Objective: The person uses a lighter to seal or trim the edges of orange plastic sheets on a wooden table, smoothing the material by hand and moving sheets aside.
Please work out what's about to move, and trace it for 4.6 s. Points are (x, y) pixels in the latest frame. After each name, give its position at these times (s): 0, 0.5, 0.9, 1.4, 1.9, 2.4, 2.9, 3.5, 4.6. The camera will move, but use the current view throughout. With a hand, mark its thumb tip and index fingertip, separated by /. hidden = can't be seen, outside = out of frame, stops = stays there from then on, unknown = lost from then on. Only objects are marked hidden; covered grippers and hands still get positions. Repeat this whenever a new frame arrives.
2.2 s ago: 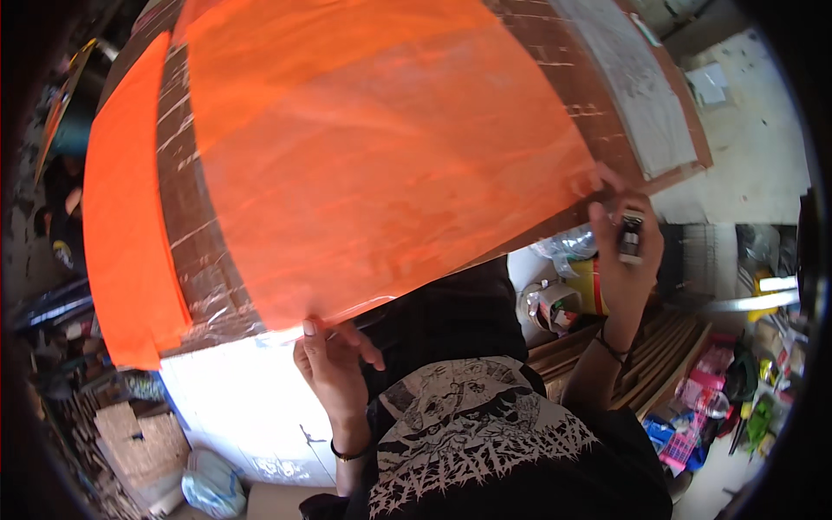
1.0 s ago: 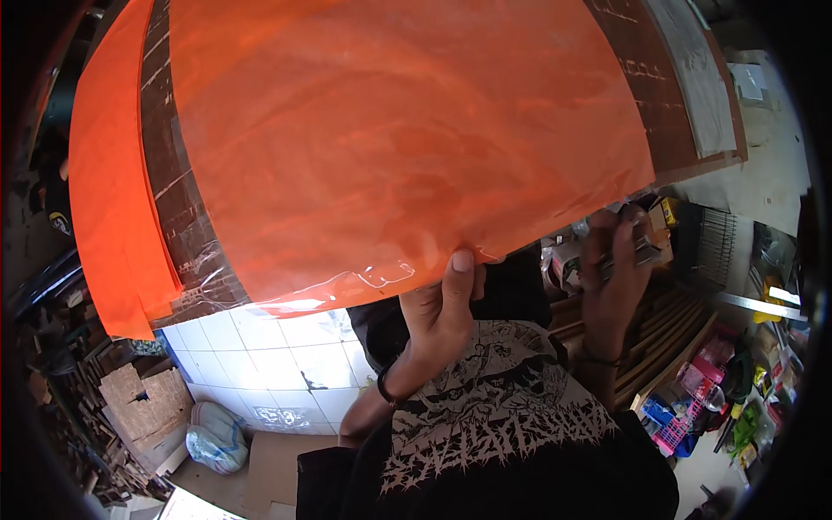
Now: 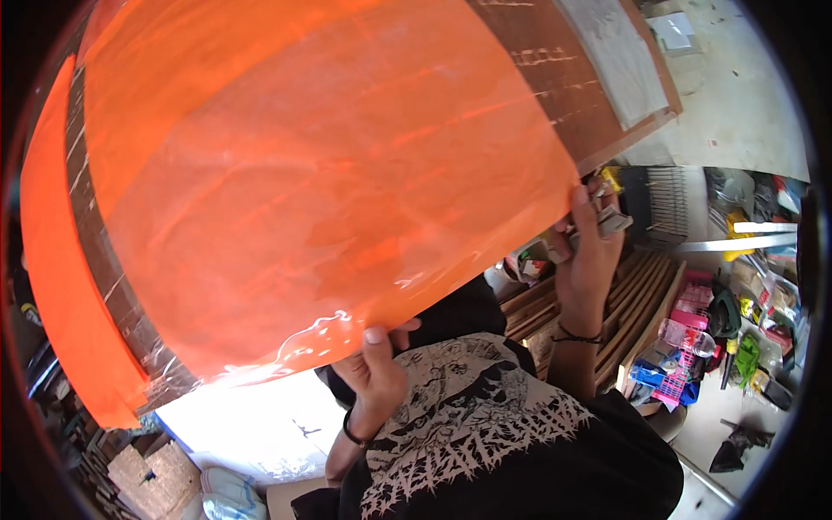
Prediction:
small metal stapler: (601, 221) (609, 202) (608, 197) (608, 197) (598, 215) (468, 318) (458, 326) (455, 327) (451, 328)
orange sheet with clear overlay: (318, 149) (299, 172) (283, 172) (313, 147) (326, 120) (319, 181) (318, 194) (313, 211) (309, 202)
left hand: (361, 320)/(399, 311) (324, 346)/(357, 331) (242, 396)/(272, 383) (320, 357)/(343, 323) (389, 309)/(417, 297) (385, 322)/(416, 302) (389, 319)/(412, 301) (397, 318)/(421, 297) (410, 316)/(435, 300)
right hand: (581, 182)/(588, 184) (585, 171)/(590, 172) (581, 170)/(586, 171) (581, 172)/(590, 172) (584, 194)/(578, 191) (473, 324)/(438, 280) (458, 327)/(422, 298) (453, 321)/(425, 287) (449, 305)/(428, 276)

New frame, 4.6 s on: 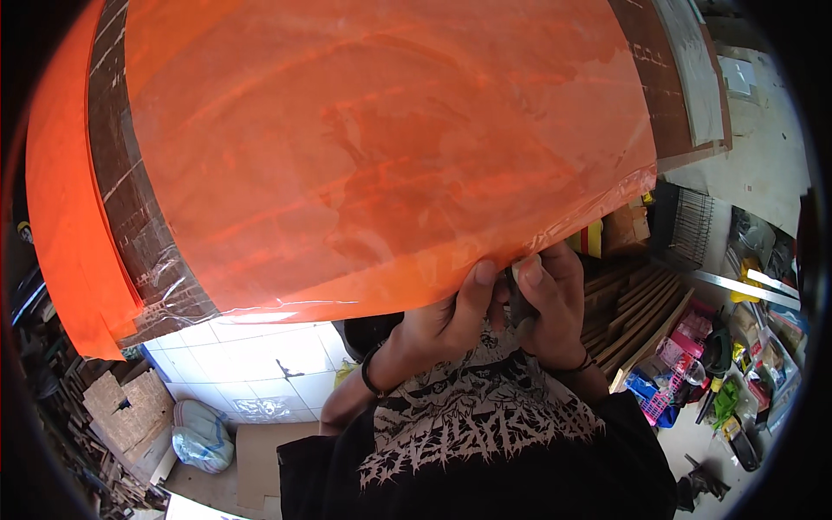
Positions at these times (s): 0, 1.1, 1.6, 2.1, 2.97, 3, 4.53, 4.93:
small metal stapler: (523, 286) (660, 27) (649, 242) (679, 146) (705, 207) (703, 205) (510, 302) (502, 305)
orange sheet with clear overlay: (390, 117) outside outside (338, 51) (524, 47) (523, 49) (482, 96) (488, 119)
left hand: (483, 265)/(508, 253) (174, 332)/(179, 276) (164, 139)/(200, 71) (102, 237)/(60, 219) (232, 90)/(175, 23) (228, 83)/(175, 19) (385, 321)/(383, 271) (446, 283)/(455, 262)
right hand: (531, 261)/(504, 227) (631, 12)/(647, 2) (627, 210)/(643, 211) (660, 120)/(656, 107) (701, 180)/(704, 183) (697, 176)/(701, 178) (521, 294)/(481, 248) (516, 310)/(469, 260)

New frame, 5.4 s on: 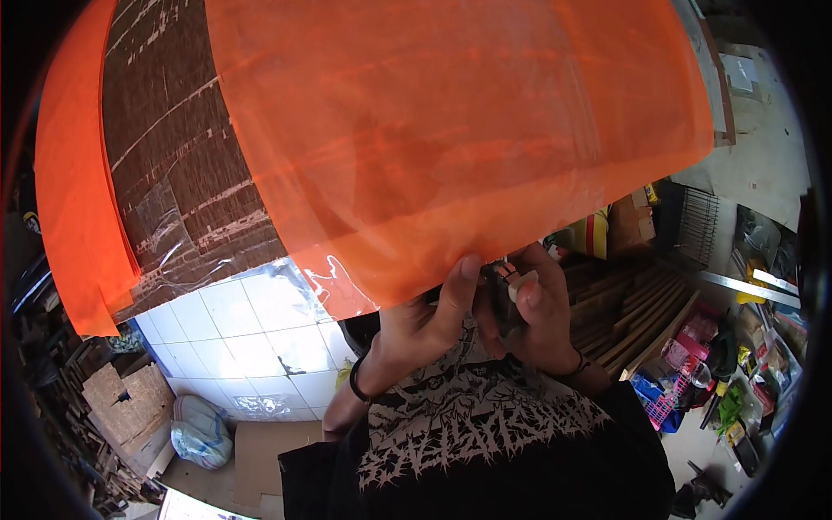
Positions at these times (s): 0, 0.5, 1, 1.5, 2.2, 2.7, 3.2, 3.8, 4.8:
small metal stapler: (514, 286) (511, 285) (504, 285) (505, 286) (523, 273) (702, 210) (692, 162) (712, 114) outside
orange sheet with clear overlay: (481, 110) (481, 118) (481, 122) (482, 119) (476, 112) (471, 69) (394, 36) (385, 29) (385, 29)
left hand: (466, 257)/(482, 239) (470, 257)/(488, 242) (473, 258)/(492, 246) (473, 260)/(489, 251) (446, 257)/(469, 259) (370, 281)/(388, 271) (148, 315)/(150, 270) (103, 313)/(112, 322) (463, 172)/(468, 131)
right hand: (517, 278)/(486, 242) (518, 265)/(483, 231) (510, 270)/(483, 229) (504, 267)/(484, 233) (562, 257)/(500, 223) (704, 175)/(691, 171) (675, 122)/(668, 119) (707, 96)/(716, 100) outside

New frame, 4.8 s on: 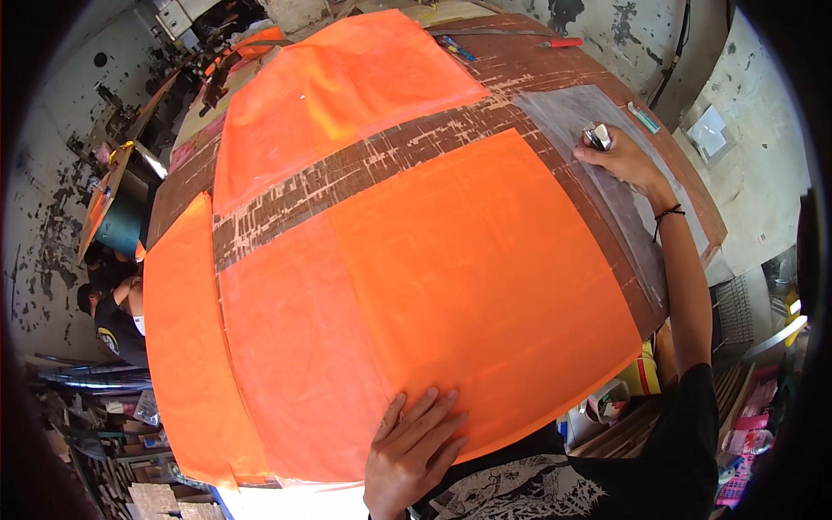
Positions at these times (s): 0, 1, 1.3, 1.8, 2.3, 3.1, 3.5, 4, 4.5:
small metal stapler: (597, 136) (604, 132) (603, 132) (588, 99) (557, 96) (561, 97) (557, 96) (559, 95) (575, 93)
clear plastic sheet: (621, 192) (621, 192) (621, 192) (621, 192) (621, 192) (621, 192) (610, 172) (605, 169) (601, 167)
right hand: (574, 148)/(588, 146) (581, 146)/(590, 141) (580, 147)/(592, 140) (569, 114)/(586, 107) (540, 111)/(550, 106) (543, 108)/(553, 105) (539, 108)/(552, 105) (542, 102)/(553, 103) (555, 100)/(565, 96)

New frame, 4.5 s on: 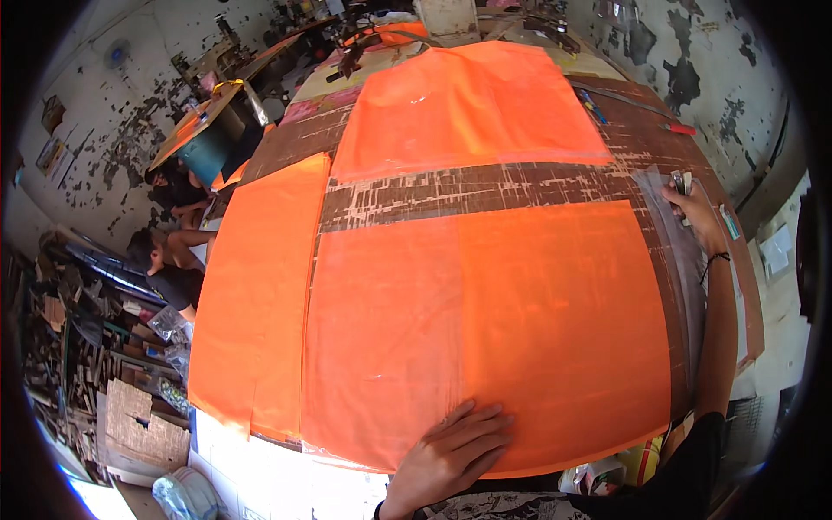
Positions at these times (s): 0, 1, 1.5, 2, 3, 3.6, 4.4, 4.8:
small metal stapler: (681, 186) (687, 187) (730, 158) (713, 163) (689, 187) hidden hidden (696, 96)
clear plastic sheet: (686, 260) (687, 268) (703, 264) (700, 274) (715, 281) hidden hidden (697, 355)
left hand: (500, 445)/(505, 429) (500, 439)/(506, 424) (505, 441)/(509, 423) (508, 470)/(534, 465) (661, 228)/(677, 197) (657, 228)/(662, 220) (696, 115)/(718, 178) (606, 149)/(597, 116)
right hand: (664, 187)/(673, 186) (670, 184)/(679, 183) (705, 151)/(713, 160) (693, 150)/(695, 161) (674, 187)/(677, 191) unknown

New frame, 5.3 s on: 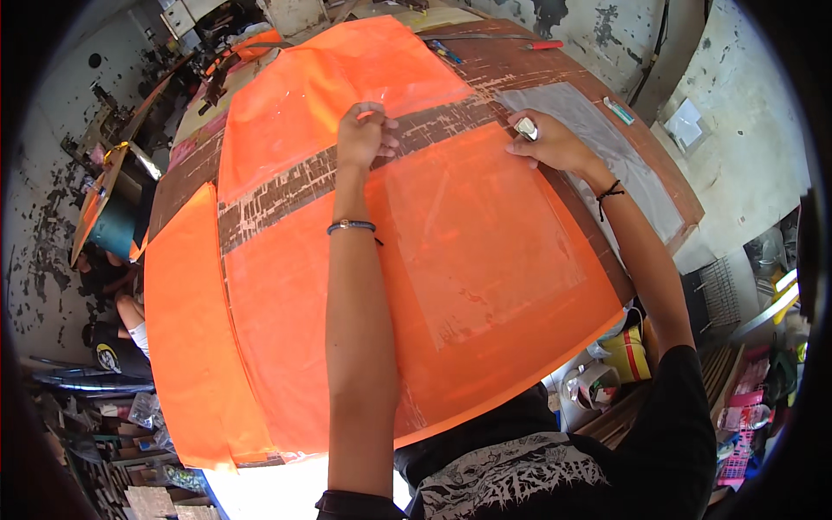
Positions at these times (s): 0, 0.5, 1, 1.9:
small metal stapler: (525, 129) (529, 139) (543, 149) (546, 159)
clear plastic sheet: (474, 234) (468, 246) (488, 248) (505, 257)
left hand: (386, 107)/(384, 106) (363, 117)/(360, 125) (380, 123)/(369, 118) (525, 188)/(487, 137)
right hand: (509, 144)/(511, 124) (517, 156)/(515, 140) (539, 167)/(536, 152) (540, 175)/(535, 155)

